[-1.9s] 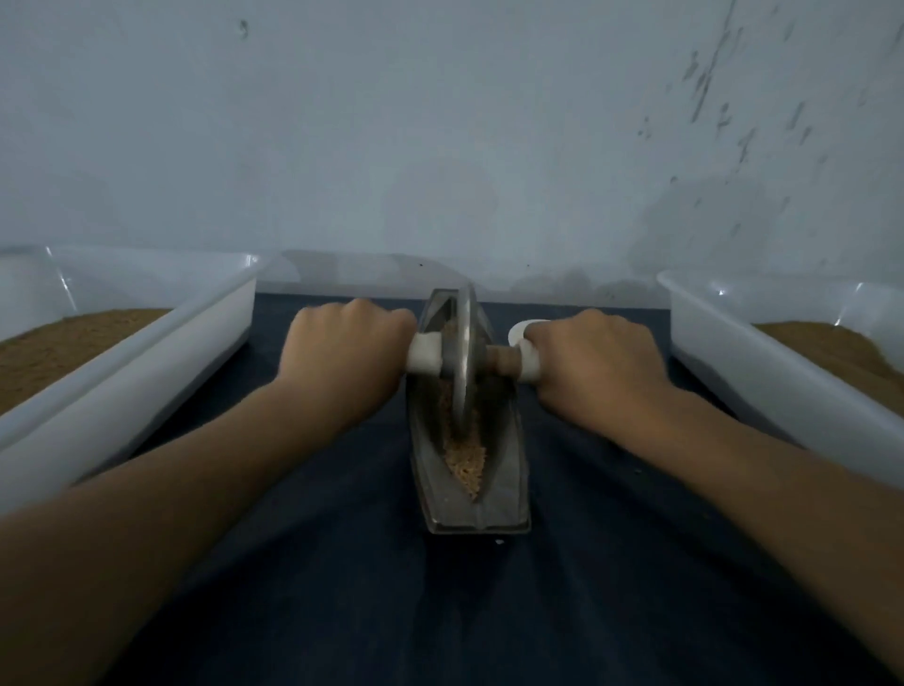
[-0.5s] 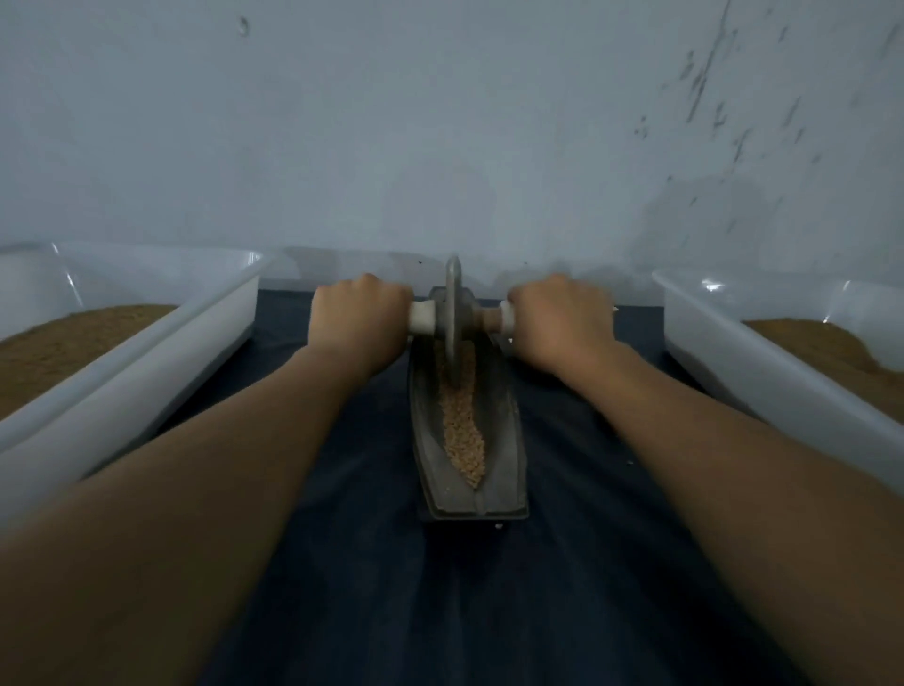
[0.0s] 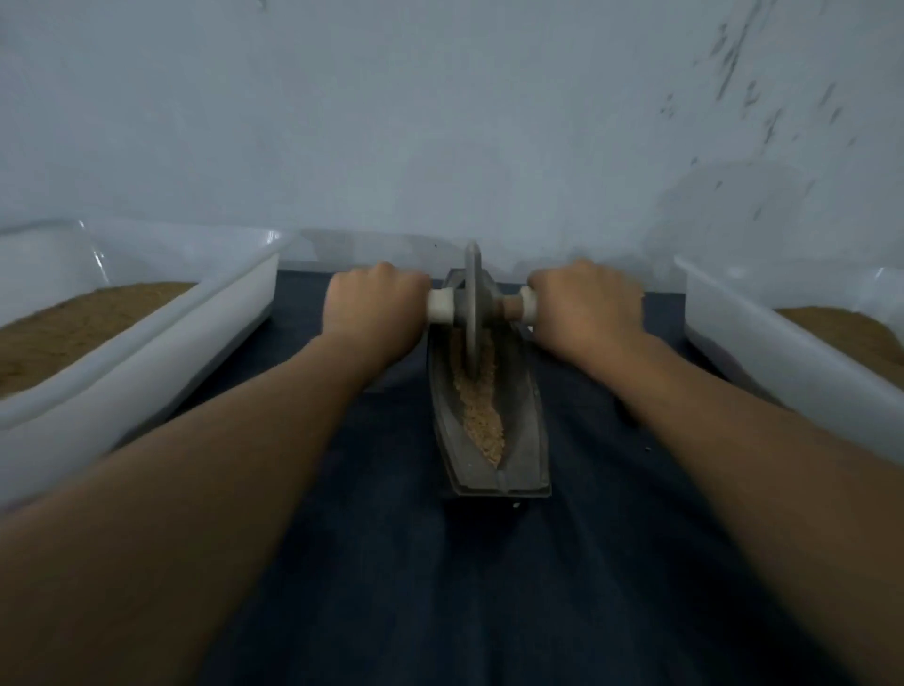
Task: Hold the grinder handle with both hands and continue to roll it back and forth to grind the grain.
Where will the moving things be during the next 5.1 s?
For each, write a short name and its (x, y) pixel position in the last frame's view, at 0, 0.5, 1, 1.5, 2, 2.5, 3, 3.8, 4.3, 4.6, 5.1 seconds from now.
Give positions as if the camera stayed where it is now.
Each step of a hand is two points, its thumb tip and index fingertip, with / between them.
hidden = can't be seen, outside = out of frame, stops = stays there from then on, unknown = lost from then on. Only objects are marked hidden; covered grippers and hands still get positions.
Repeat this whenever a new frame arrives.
metal grinding wheel with wooden handles: (473, 306) (479, 318) (482, 344) (480, 355) (491, 359) (484, 357) (481, 342) (487, 334) (482, 352) (488, 319) (485, 319)
left hand: (404, 306)/(405, 305) (404, 313)/(405, 312) (389, 344)/(389, 341) (390, 351)/(386, 342) (378, 349)/(381, 339) (383, 354)/(370, 342) (395, 339)/(386, 331) (393, 338)/(392, 329) (395, 345)/(389, 346) (415, 310)/(414, 305) (412, 323)/(413, 314)
right hand: (541, 324)/(543, 314) (546, 327)/(552, 321) (570, 356)/(576, 342) (577, 358)/(583, 342) (598, 370)/(604, 350) (594, 375)/(596, 351) (572, 354)/(575, 344) (552, 357)/(564, 347) (560, 354)/(571, 342) (542, 336)/(545, 330) (539, 341)/(544, 337)

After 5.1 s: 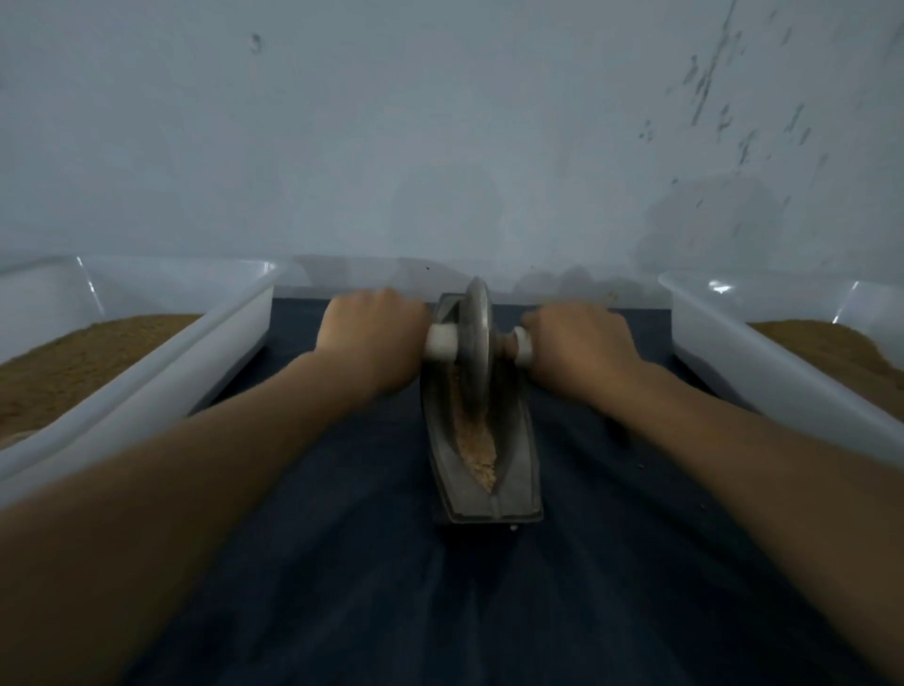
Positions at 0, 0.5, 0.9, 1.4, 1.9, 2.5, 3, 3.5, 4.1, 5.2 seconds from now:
metal grinding wheel with wooden handles: (477, 344) (466, 337) (475, 332) (470, 345) (480, 369) (466, 346) (473, 356) (475, 357) (469, 330) (471, 330)
left hand: (406, 349)/(407, 341) (406, 338)/(406, 334) (405, 326)/(406, 325) (397, 344)/(398, 340) (393, 369)/(386, 364) (393, 350)/(388, 353) (393, 343)/(393, 343) (387, 355)/(389, 353) (394, 337)/(394, 335) (397, 329)/(398, 327)
right hand: (531, 363)/(535, 359) (519, 337)/(522, 333) (523, 348)/(528, 340) (525, 352)/(529, 347) (554, 386)/(560, 370) (530, 350)/(535, 348) (535, 359)/(542, 352) (540, 366)/(547, 358) (526, 338)/(528, 334) (525, 338)/(527, 334)

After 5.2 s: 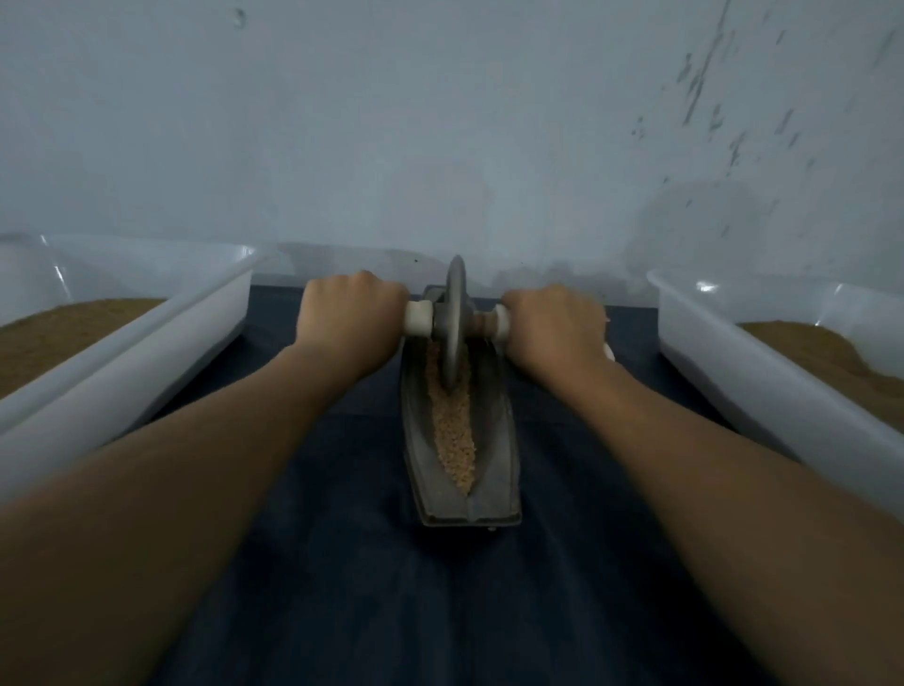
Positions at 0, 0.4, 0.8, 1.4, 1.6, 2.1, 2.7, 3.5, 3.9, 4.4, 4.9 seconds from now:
metal grinding wheel with wooden handles: (455, 321) (452, 358) (463, 371) (467, 382) (449, 316) (452, 322) (444, 323) (473, 380) (460, 363) (452, 332) (462, 323)
left hand: (379, 317)/(379, 316) (368, 346)/(369, 347) (351, 369)/(359, 354) (360, 376)/(358, 365) (389, 321)/(384, 319) (384, 321)/(381, 321) (380, 326)/(380, 326) (355, 381)/(356, 366) (376, 363)/(368, 355) (378, 334)/(373, 330) (390, 311)/(392, 309)
right hand: (510, 330)/(512, 326) (522, 357)/(530, 347) (548, 377)/(556, 365) (545, 379)/(554, 366) (500, 329)/(508, 322) (505, 328)/(511, 321) (507, 322)/(509, 314) (555, 400)/(566, 382) (536, 370)/(547, 365) (516, 349)/(525, 343) (512, 342)/(513, 337)

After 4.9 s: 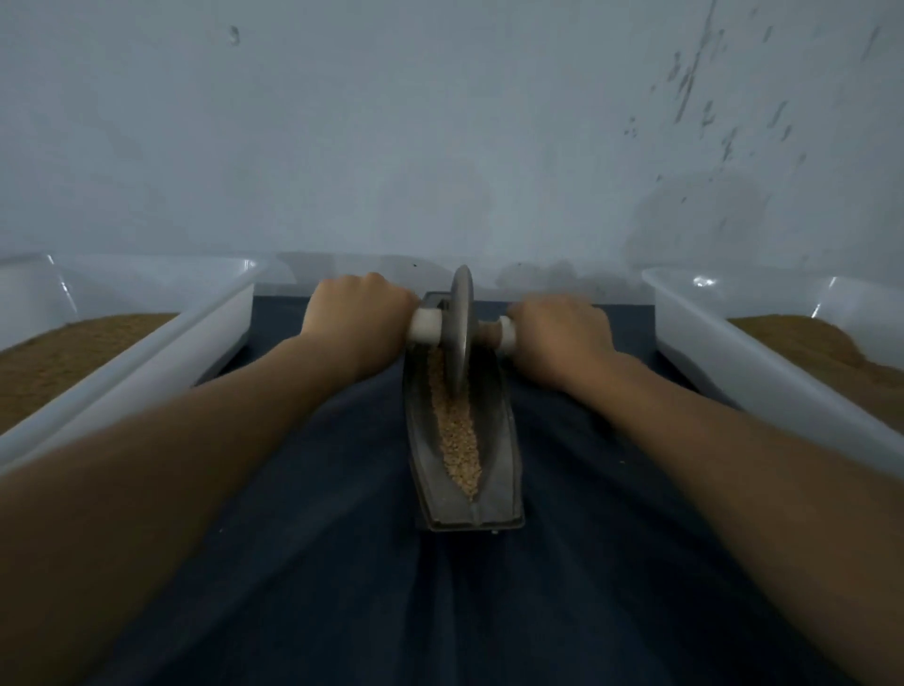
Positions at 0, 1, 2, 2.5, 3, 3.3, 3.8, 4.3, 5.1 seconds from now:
metal grinding wheel with wooden handles: (460, 330) (459, 320) (448, 328) (452, 350) (463, 348) (470, 364) (467, 367) (462, 360) (455, 345)
left hand: (390, 320)/(391, 318) (395, 314)/(393, 309) (384, 335)/(377, 332) (378, 350)/(378, 345) (383, 349)/(384, 344) (376, 360)/(380, 350) (372, 367)/(370, 356) (365, 367)/(365, 361) (376, 344)/(376, 337)
right hand: (510, 346)/(511, 341) (501, 337)/(509, 332) (510, 335)/(511, 328) (499, 347)/(514, 342) (513, 359)/(519, 356) (528, 382)/(541, 376) (533, 377)/(544, 374) (535, 379)/(539, 367) (519, 343)/(524, 336)

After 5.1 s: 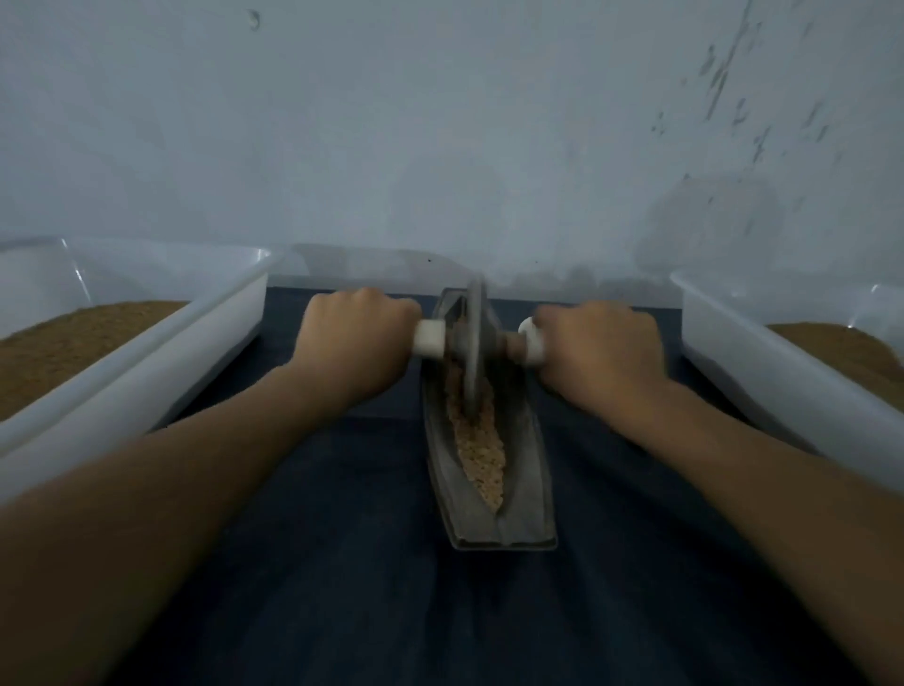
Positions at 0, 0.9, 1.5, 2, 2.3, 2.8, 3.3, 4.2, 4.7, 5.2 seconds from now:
metal grinding wheel with wooden handles: (475, 342) (491, 378) (469, 362) (473, 381) (476, 333) (472, 324) (487, 328) (474, 364) (478, 362) (485, 372)
left hand: (392, 339)/(392, 331) (370, 378)/(377, 360) (381, 369)/(378, 362) (383, 384)/(381, 373) (409, 325)/(412, 317) (401, 330)/(401, 325) (416, 309)/(415, 306) (400, 356)/(397, 352) (394, 360)/(394, 360) (388, 361)/(391, 354)
right hand: (542, 343)/(547, 336) (569, 395)/(584, 380) (547, 369)/(557, 359) (559, 371)/(565, 370) (538, 352)/(538, 346) (535, 346)/(537, 342) (530, 348)/(536, 345) (543, 365)/(552, 357) (547, 375)/(556, 363) (548, 379)/(555, 366)

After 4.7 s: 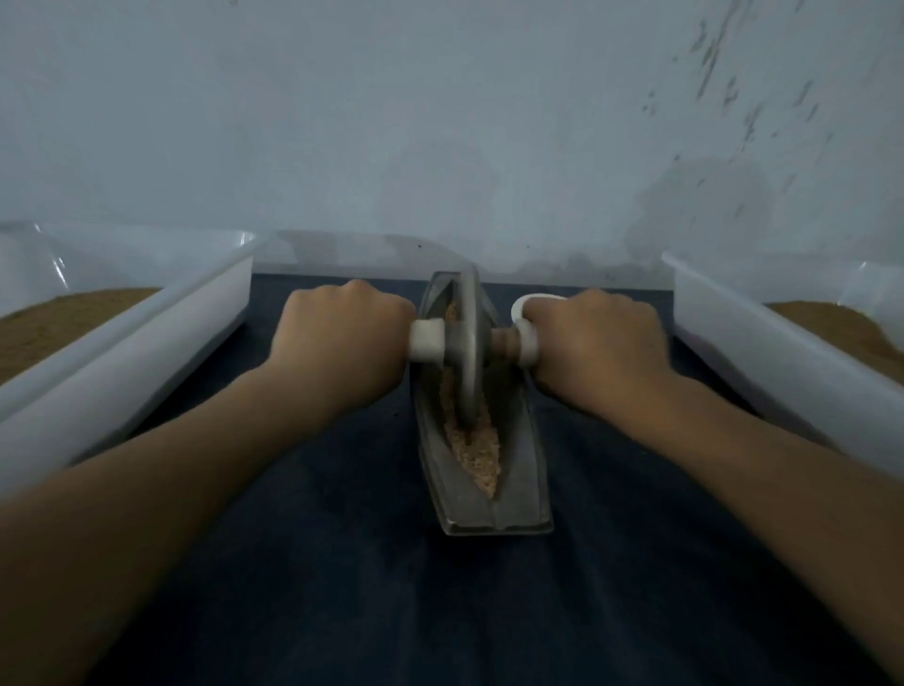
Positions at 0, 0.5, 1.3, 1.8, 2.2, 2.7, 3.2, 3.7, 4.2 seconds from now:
metal grinding wheel with wooden handles: (469, 342) (476, 353) (461, 325) (465, 314) (467, 307) (469, 334) (469, 328) (481, 352) (468, 348)
left hand: (384, 342)/(384, 342) (378, 343)/(380, 336) (379, 335)/(376, 328) (383, 311)/(382, 305) (386, 303)/(388, 297) (381, 325)/(379, 320) (380, 326)/(378, 321) (381, 335)/(381, 329) (377, 357)/(373, 346)
right hand: (539, 355)/(548, 342) (540, 359)/(547, 345) (536, 337)/(536, 325) (523, 323)/(527, 314) (516, 322)/(517, 312) (533, 340)/(537, 328) (532, 341)/(538, 328) (542, 360)/(554, 344) (543, 365)/(550, 344)

